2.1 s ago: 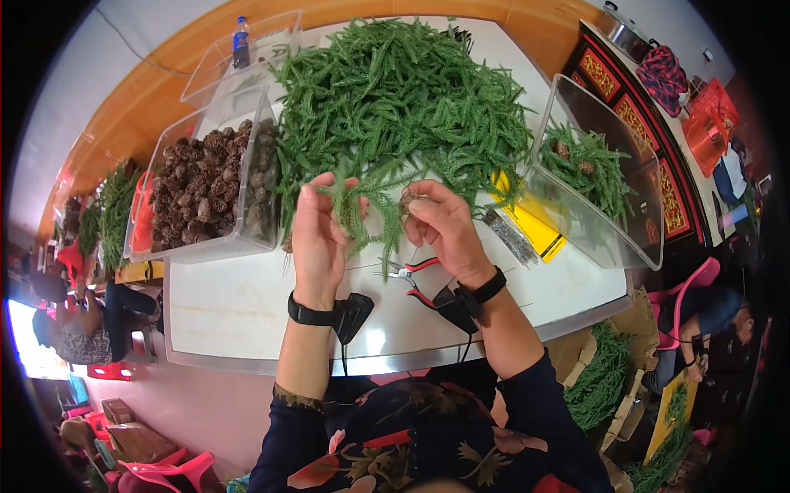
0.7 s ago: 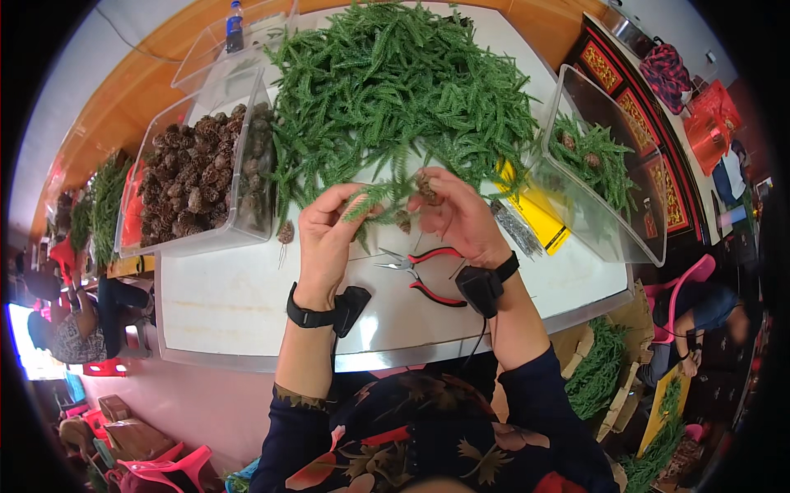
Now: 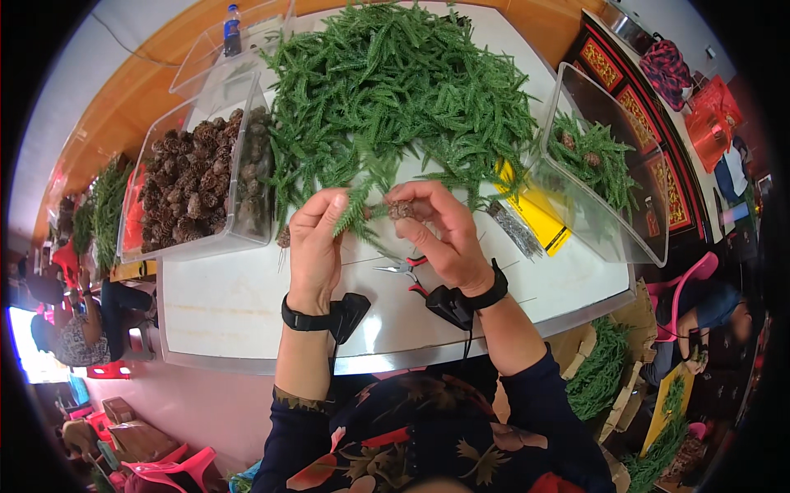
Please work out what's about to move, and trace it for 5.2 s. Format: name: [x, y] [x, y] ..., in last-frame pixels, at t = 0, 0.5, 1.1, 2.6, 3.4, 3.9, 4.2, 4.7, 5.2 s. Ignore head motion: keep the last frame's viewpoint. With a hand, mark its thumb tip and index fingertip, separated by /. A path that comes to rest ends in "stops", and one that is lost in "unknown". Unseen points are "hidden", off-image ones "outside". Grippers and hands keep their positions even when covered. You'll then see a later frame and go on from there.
green artificial pine sprig: [359, 207] [325, 230] [369, 278] [367, 299] [368, 296] [378, 313] [379, 317] [383, 320] [367, 317]
small wired pine cone: [401, 211] [434, 208] [401, 302] [398, 321] [399, 318] [395, 317] [394, 321] [395, 328] [383, 324]
left hand: [339, 196]/[353, 190] [298, 244]/[312, 237] [308, 277]/[305, 244] [354, 310]/[350, 293] [342, 309]/[343, 297] [363, 323]/[365, 311] [363, 321]/[371, 307] [372, 327]/[371, 317] [368, 316]/[364, 311]
right hand: [399, 227]/[395, 200] [443, 212]/[425, 191] [406, 315]/[396, 294] [400, 329]/[396, 309] [397, 329]/[395, 311] [392, 331]/[394, 301] [393, 333]/[399, 288] [394, 337]/[403, 285] [380, 341]/[388, 287]

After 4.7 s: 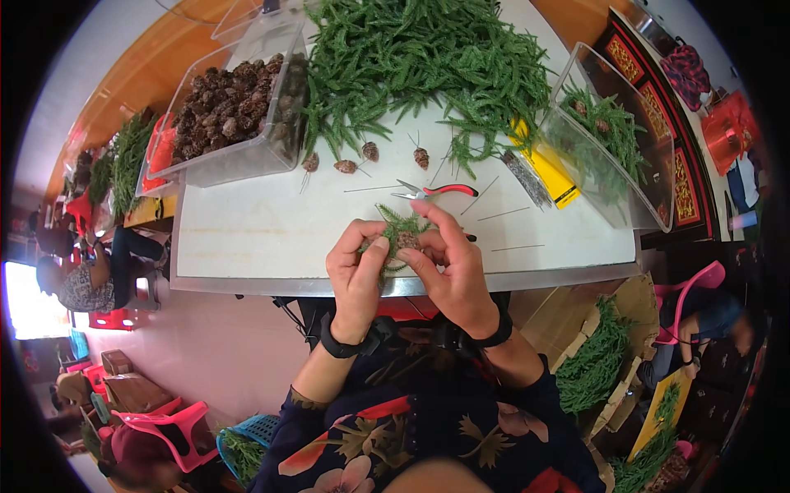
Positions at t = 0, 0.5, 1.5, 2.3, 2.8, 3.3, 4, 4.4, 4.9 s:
green artificial pine sprig: [397, 233] [382, 227] [411, 155] [427, 190] [421, 187] [431, 155] [416, 164] [409, 187] [373, 231]
small wired pine cone: [407, 243] [397, 236] [413, 161] [417, 182] [409, 176] [413, 175] [417, 174] [412, 196] [363, 249]
left hand: [386, 239]/[385, 230] [383, 226]/[379, 222] [406, 142]/[408, 143] [428, 160]/[436, 164] [421, 152]/[430, 156] [424, 153]/[423, 145] [420, 151]/[420, 146] [413, 170]/[415, 168] [361, 218]/[364, 218]
right hand: [406, 254]/[420, 200] [392, 251]/[406, 200] [422, 122]/[417, 124] [453, 153]/[433, 143] [430, 148]/[419, 137] [435, 133]/[437, 130] [440, 155]/[444, 154] [431, 166]/[430, 174] [464, 225]/[463, 180]

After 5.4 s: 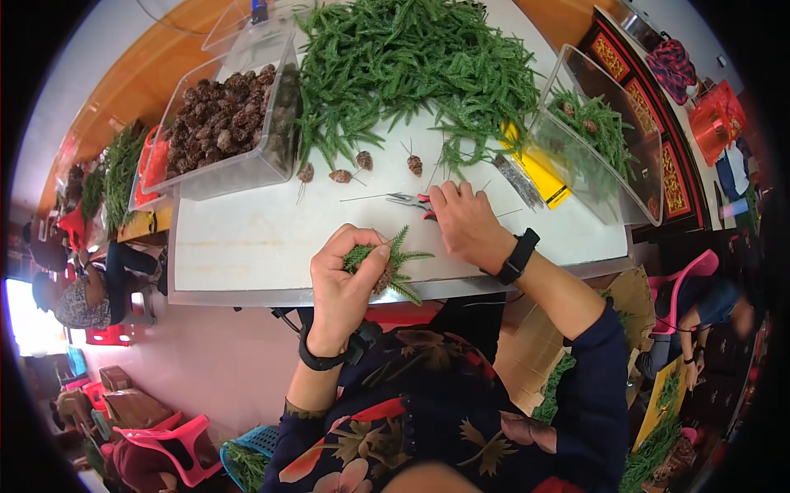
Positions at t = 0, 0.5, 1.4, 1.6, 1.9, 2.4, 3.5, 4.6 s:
green artificial pine sprig: [388, 263] [387, 271] [402, 324] [398, 327] [396, 331] [392, 332] [380, 284] [386, 299]
small wired pine cone: [380, 280] [375, 284] [370, 317] [368, 321] [365, 323] [363, 317] [368, 294] [371, 304]
red-handled needle-nose pliers: [422, 203] [427, 250] [430, 258] [429, 262] [423, 262] [418, 265] [420, 256] [421, 267]
left hand: [382, 250]/[382, 250] [377, 257]/[380, 257] [380, 294]/[386, 290] [379, 300]/[386, 294] [372, 305]/[380, 300] [375, 296]/[383, 295] [368, 264]/[368, 264] [376, 276]/[379, 275]
right hand: [450, 224]/[440, 199] [450, 266]/[429, 246] [452, 261]/[416, 241] [450, 267]/[415, 245] [445, 265]/[413, 248] [437, 263]/[409, 245] [445, 266]/[427, 246] [435, 277]/[424, 254]

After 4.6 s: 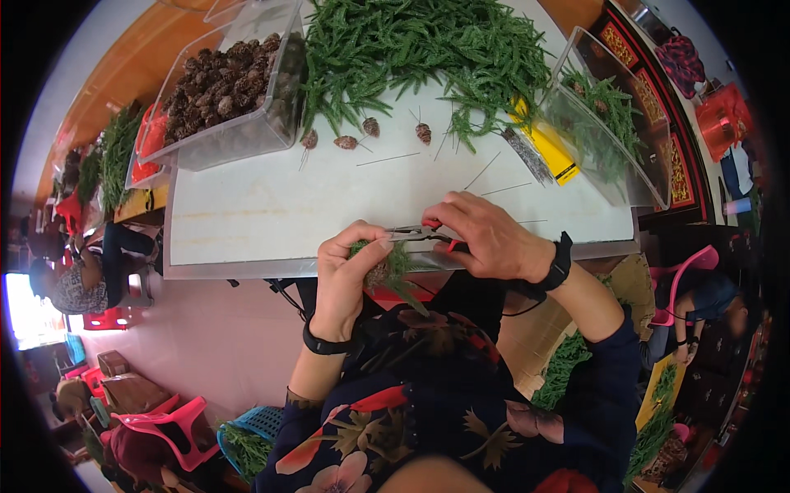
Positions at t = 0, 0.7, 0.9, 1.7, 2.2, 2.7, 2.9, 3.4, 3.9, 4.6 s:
green artificial pine sprig: [393, 267] [401, 261] [394, 249] [410, 277] [403, 261] [395, 260] [398, 269] [399, 294] [402, 258] [401, 252]
left hand: [383, 242]/[385, 242] [392, 243]/[390, 240] [391, 234]/[386, 232] [385, 243]/[389, 239] [391, 240]/[389, 234] [382, 231]/[383, 230] [383, 234]/[385, 231] [391, 248]/[396, 242] [400, 242]/[398, 238] [391, 233]/[389, 227]
right hand: [443, 247]/[433, 221] [444, 259]/[444, 235] [444, 253]/[449, 230] [451, 243]/[435, 219] [449, 245]/[446, 227] [440, 250]/[440, 227] [441, 250]/[442, 223] [448, 248]/[441, 226] [447, 244]/[453, 225] [444, 256]/[453, 237]

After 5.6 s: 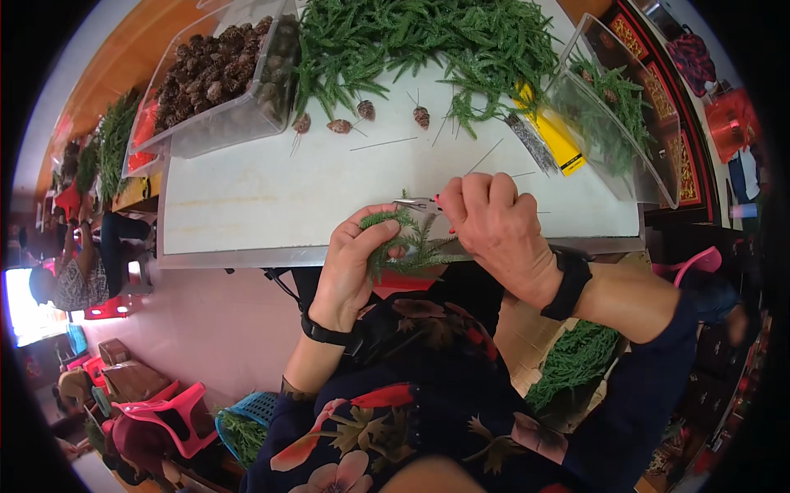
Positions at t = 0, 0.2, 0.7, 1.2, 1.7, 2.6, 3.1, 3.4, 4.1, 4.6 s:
green artificial pine sprig: [405, 245] [402, 238] [392, 224] [398, 230] [404, 236] [401, 237] [385, 228] [372, 225] [380, 239] [385, 238]
red-handled needle-nose pliers: [433, 206] [429, 199] [426, 208] [438, 220] [438, 223] [437, 228] [426, 229] [417, 226] [425, 224] [426, 220]
left hand: [392, 224]/[396, 207] [392, 223]/[393, 204] [385, 231]/[378, 205] unknown
right hand: [480, 202]/[472, 186] [488, 190]/[470, 172] [440, 236]/[436, 208] [449, 255]/[446, 232] [445, 257]/[448, 229] [444, 254]/[453, 233] [430, 255]/[439, 233] [427, 255]/[438, 234] [439, 248]/[446, 227] [434, 248]/[437, 229]

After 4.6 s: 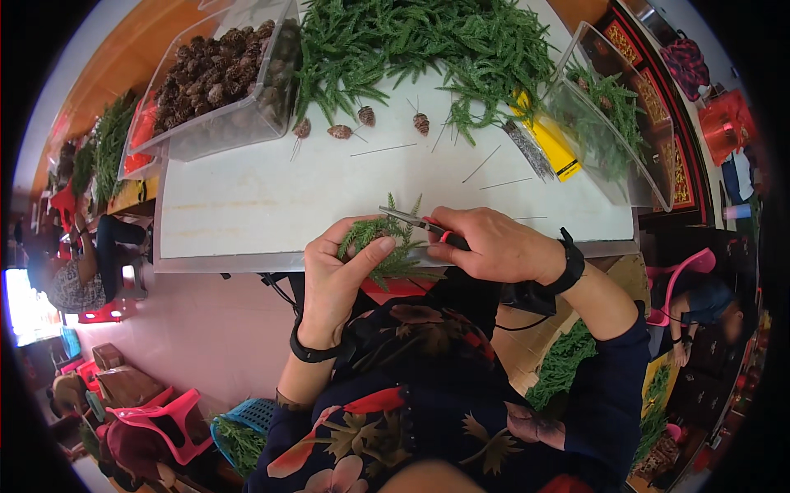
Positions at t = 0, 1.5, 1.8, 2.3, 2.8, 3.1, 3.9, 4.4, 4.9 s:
green artificial pine sprig: [388, 243] [374, 253] [372, 242] [659, 163] hidden hidden hidden hidden hidden
red-handled needle-nose pliers: [427, 226] [401, 258] [420, 259] [694, 185] [537, 203] [471, 203] [431, 177] stops
small wired pine cone: [421, 123] [421, 123] [421, 123] [421, 123] [421, 123] [421, 123] hidden hidden [511, 85]
green artificial pine sprig: hidden [466, 116] [466, 116] [466, 116] [466, 116] [466, 116] [466, 116] [466, 116] [473, 100]
left hand: [386, 242]/[384, 221] [364, 265]/[361, 237] [352, 264]/[339, 227] [358, 227]/[351, 210] [357, 226]/[351, 215] [379, 198]/[369, 185] [395, 106]/[379, 104] [431, 113]/[421, 103] [464, 117]/[465, 106]
right hand: [435, 252]/[438, 234] [415, 280]/[420, 254] [416, 275]/[428, 257] [680, 186]/[688, 198] [518, 215]/[538, 201] [460, 228]/[480, 203] [422, 192]/[431, 161] [428, 109]/[412, 104] [530, 81]/[516, 73]

